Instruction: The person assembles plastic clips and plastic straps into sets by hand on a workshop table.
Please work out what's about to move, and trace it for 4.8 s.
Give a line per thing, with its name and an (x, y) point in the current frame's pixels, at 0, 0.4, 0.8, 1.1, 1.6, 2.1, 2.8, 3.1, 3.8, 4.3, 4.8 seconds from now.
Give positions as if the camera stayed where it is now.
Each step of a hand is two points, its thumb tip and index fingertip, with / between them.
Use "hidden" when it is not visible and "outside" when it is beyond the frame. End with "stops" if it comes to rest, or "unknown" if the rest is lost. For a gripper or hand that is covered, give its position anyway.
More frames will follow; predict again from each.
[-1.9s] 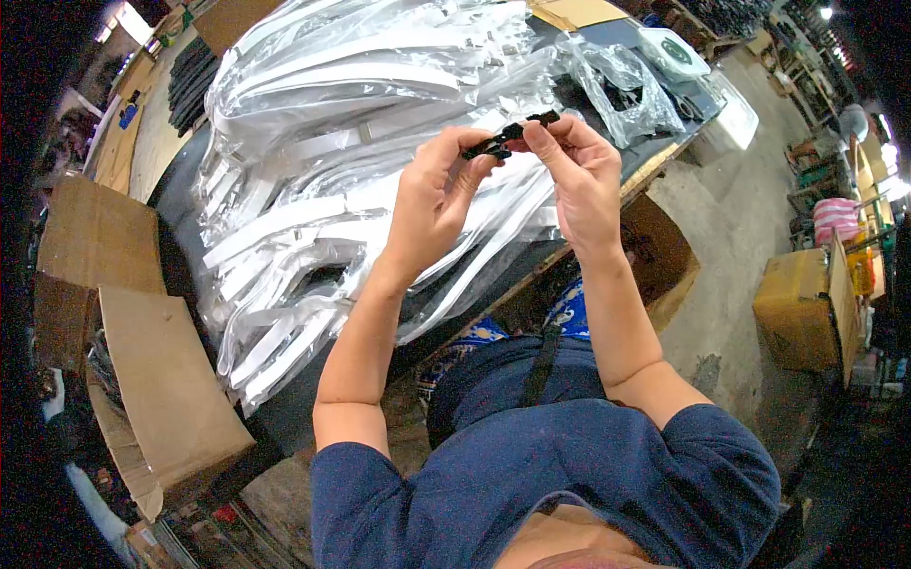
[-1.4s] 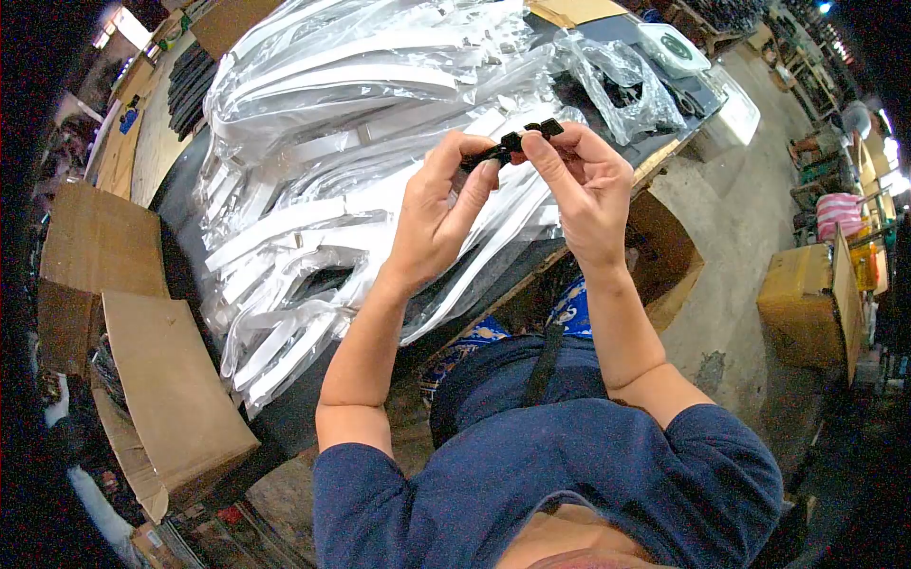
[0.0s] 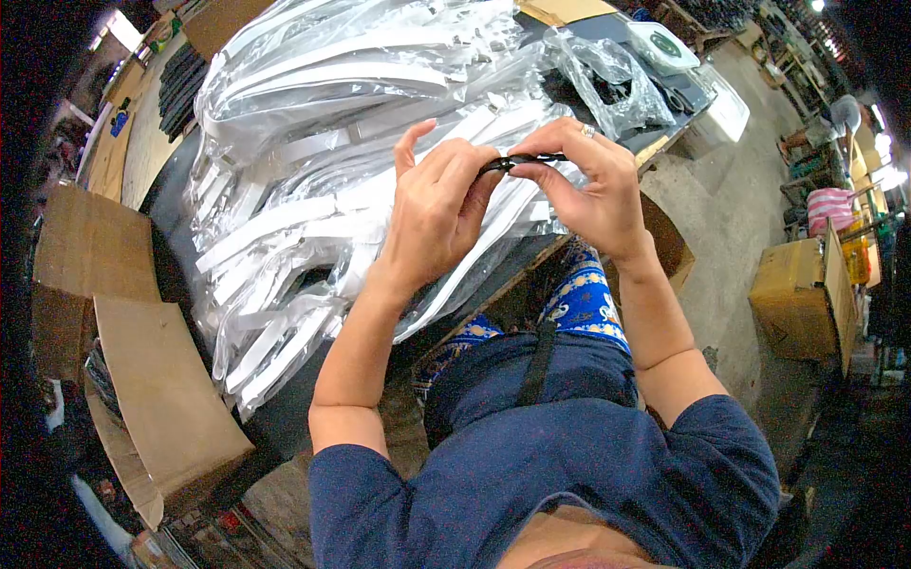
black plastic hanger clip: (517, 159) (512, 156) (510, 97) (482, 88) (466, 104) (454, 126) (444, 97) (475, 39) hidden hidden hidden
white strap in clear plastic sleeve: hidden hidden (435, 185) (406, 204) (413, 194) (411, 207) (399, 213) (363, 210) (134, 254) outside (747, 141)
left hand: (495, 174)/(496, 165) (489, 175)/(492, 166) (467, 167)/(442, 104) (447, 161)/(445, 148) (443, 140)/(437, 124) (433, 129)/(440, 119) (423, 100)/(432, 83) (357, 157)/(372, 164) unknown
right hand: (522, 169)/(525, 154) (515, 166)/(512, 151) (511, 104)/(510, 88) (490, 92)/(481, 77) (492, 74)/(489, 82) (479, 92)/(482, 98) (439, 111)/(453, 103) (496, 21)/(492, 20) outside/(349, 0) unknown

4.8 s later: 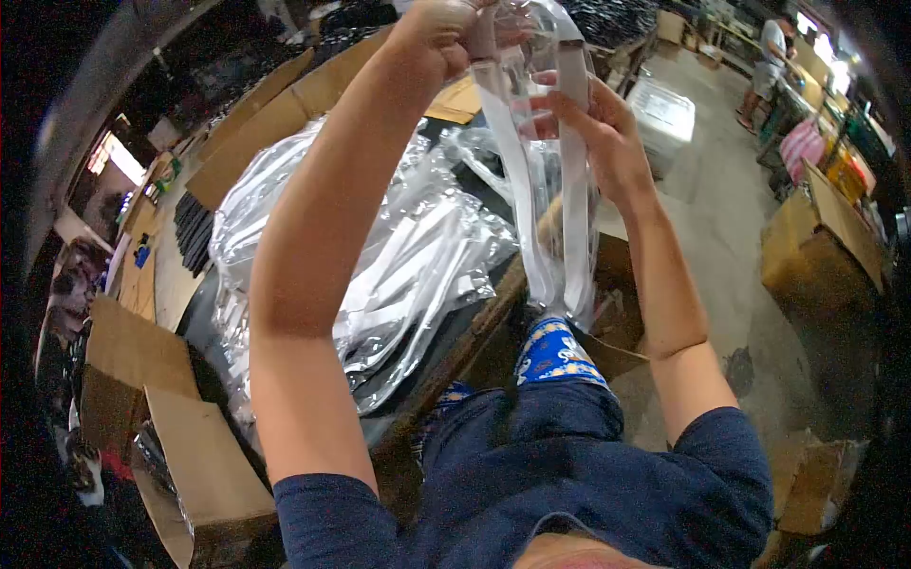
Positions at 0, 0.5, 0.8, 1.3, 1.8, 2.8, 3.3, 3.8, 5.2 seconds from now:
white strap in clear plastic sleeve: (541, 156) (571, 195) (561, 199) (584, 202) (593, 232) (578, 257) (606, 283) (641, 278) (606, 314)
left hand: outside/(513, 1) (555, 55)/(562, 77) (543, 62)/(552, 81) (528, 77)/(563, 82) (519, 165)/(594, 167) (597, 205)/(599, 215) (622, 235)/(623, 242) (604, 232)/(609, 269) (572, 346)/(577, 337)
right hand: (553, 97)/(541, 76) (567, 183)/(567, 162) (552, 202)/(552, 189) (573, 198)/(573, 180) (579, 176)/(574, 161) (583, 278)/(578, 271) (617, 313)/(606, 301) (643, 290)/(635, 285) (624, 339)/(649, 338)

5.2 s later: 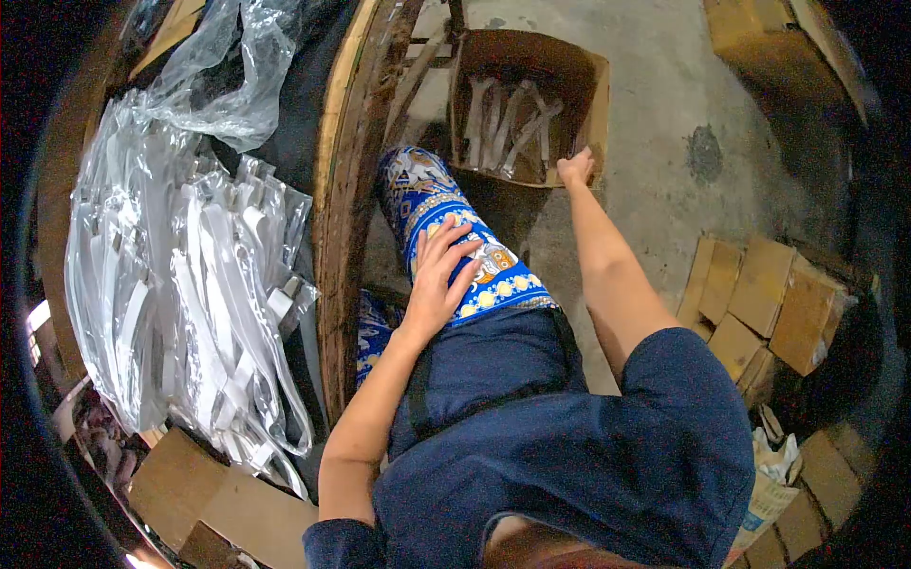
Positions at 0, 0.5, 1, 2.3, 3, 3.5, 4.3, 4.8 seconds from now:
white strap in clear plastic sleeve: hidden hidden hidden (168, 344) (171, 387) (177, 394) (188, 413) (189, 412)
left hand: (473, 264)/(477, 245) (431, 376)/(429, 339) (233, 432)/(226, 428) (170, 346)/(164, 340) (173, 387)/(179, 377) (169, 398)/(172, 384) (167, 398)/(164, 384) (157, 406)/(144, 383)
right hand: (554, 158)/(587, 148) (551, 137)/(564, 112) (233, 188)/(216, 179) (164, 330)/(171, 315) (143, 376)/(149, 370) (164, 391)/(170, 381) (145, 390)/(157, 384) (174, 397)/(179, 388)

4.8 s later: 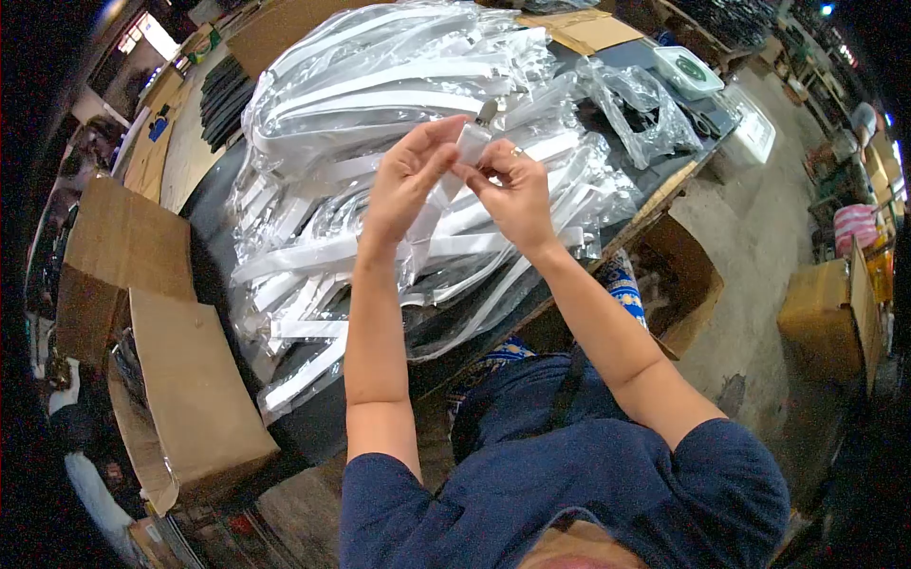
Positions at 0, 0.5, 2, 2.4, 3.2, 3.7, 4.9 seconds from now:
white strap in clear plastic sleeve: (441, 192) (456, 191) (434, 168) (431, 167) (438, 192) stops
left hand: (454, 146)/(456, 126) (477, 161)/(478, 154) (459, 150)/(456, 146) (452, 146)/(448, 141) (456, 147)/(453, 142) stops
right hand: (462, 169)/(472, 173) (507, 128)/(500, 129) (639, 129)/(649, 125) (634, 118)/(645, 116) (633, 130)/(640, 108) (644, 121)/(655, 122) (648, 133)/(659, 132)

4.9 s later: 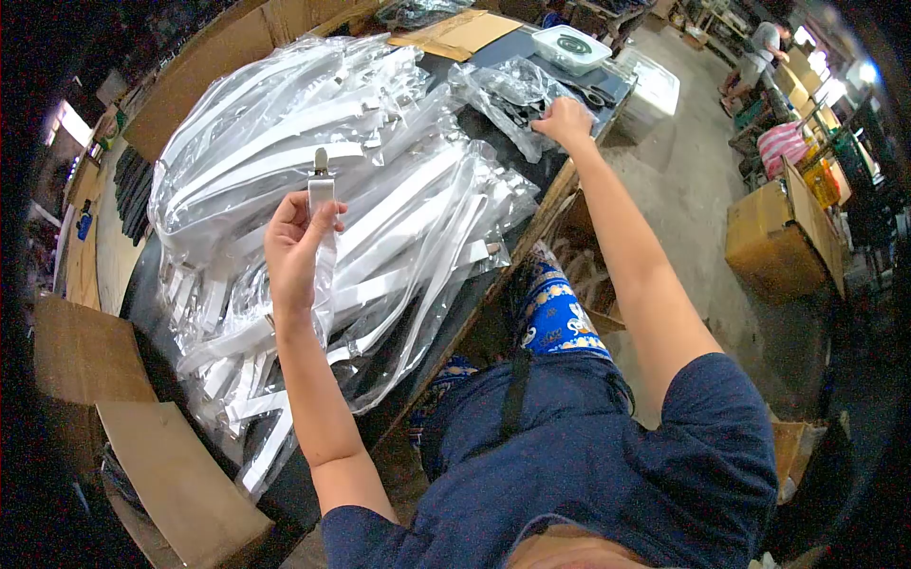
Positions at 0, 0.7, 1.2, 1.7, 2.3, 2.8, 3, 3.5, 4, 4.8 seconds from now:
white strap in clear plastic sleeve: (325, 253) (325, 254) (326, 254) (324, 252) (321, 247) (326, 243) (323, 245) (328, 241) (319, 240) (320, 225)
black plastic hanger clip: hidden (546, 81) (557, 150) (481, 187) (354, 248) (356, 245) (357, 240) (364, 234) (342, 237) (336, 187)
right hand: (536, 122)/(548, 118) (556, 78)/(563, 82) (561, 134)/(567, 133) (481, 170)/(474, 171) (360, 247)/(351, 257) (362, 244)/(356, 257) (370, 236)/(364, 254) (375, 229)/(371, 248) (354, 243)/(352, 235) (341, 218)/(343, 209)

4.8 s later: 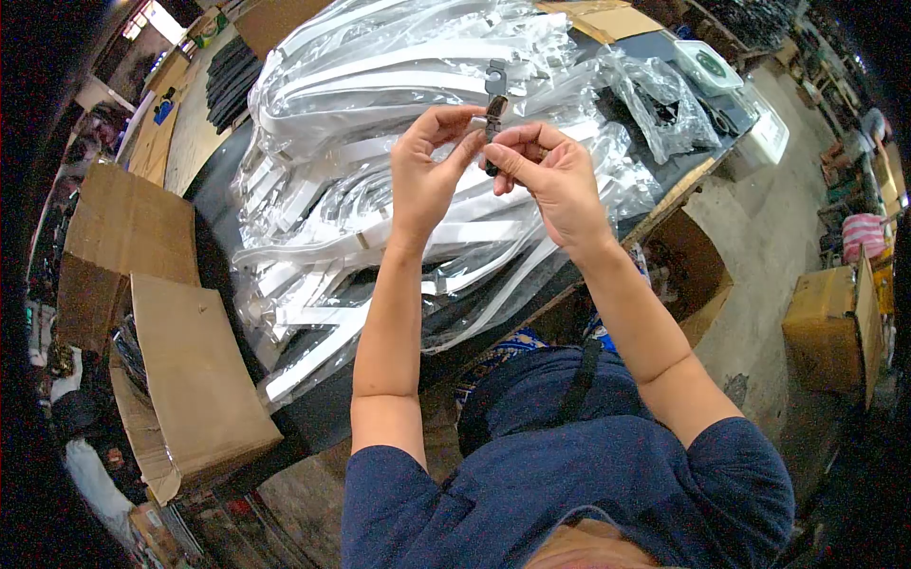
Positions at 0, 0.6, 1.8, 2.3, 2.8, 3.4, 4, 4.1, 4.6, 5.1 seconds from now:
white strap in clear plastic sleeve: (463, 149) (465, 151) (461, 151) (465, 149) (473, 148) (478, 152) (469, 159) (471, 158) (472, 161) (472, 167)
black plastic hanger clip: (494, 117) (495, 116) (497, 113) (504, 100) (519, 101) (540, 99) (527, 112) (526, 113) (528, 128) (531, 135)
left hand: (484, 135)/(478, 116) (486, 141)/(485, 124) (487, 142)/(491, 120) (495, 141)/(493, 121) (507, 145)/(507, 127) (510, 150)/(511, 133) (509, 150)/(513, 133) (509, 149)/(515, 135) (513, 152)/(513, 137) (514, 159)/(513, 143)
right hand: (496, 147)/(497, 140) (495, 147)/(499, 143) (504, 164)/(494, 140) (512, 133)/(513, 114) (523, 115)/(520, 104) (532, 116)/(528, 101) (527, 131)/(519, 116) (549, 113)/(541, 95) (544, 122)/(544, 107) (548, 125)/(541, 118)

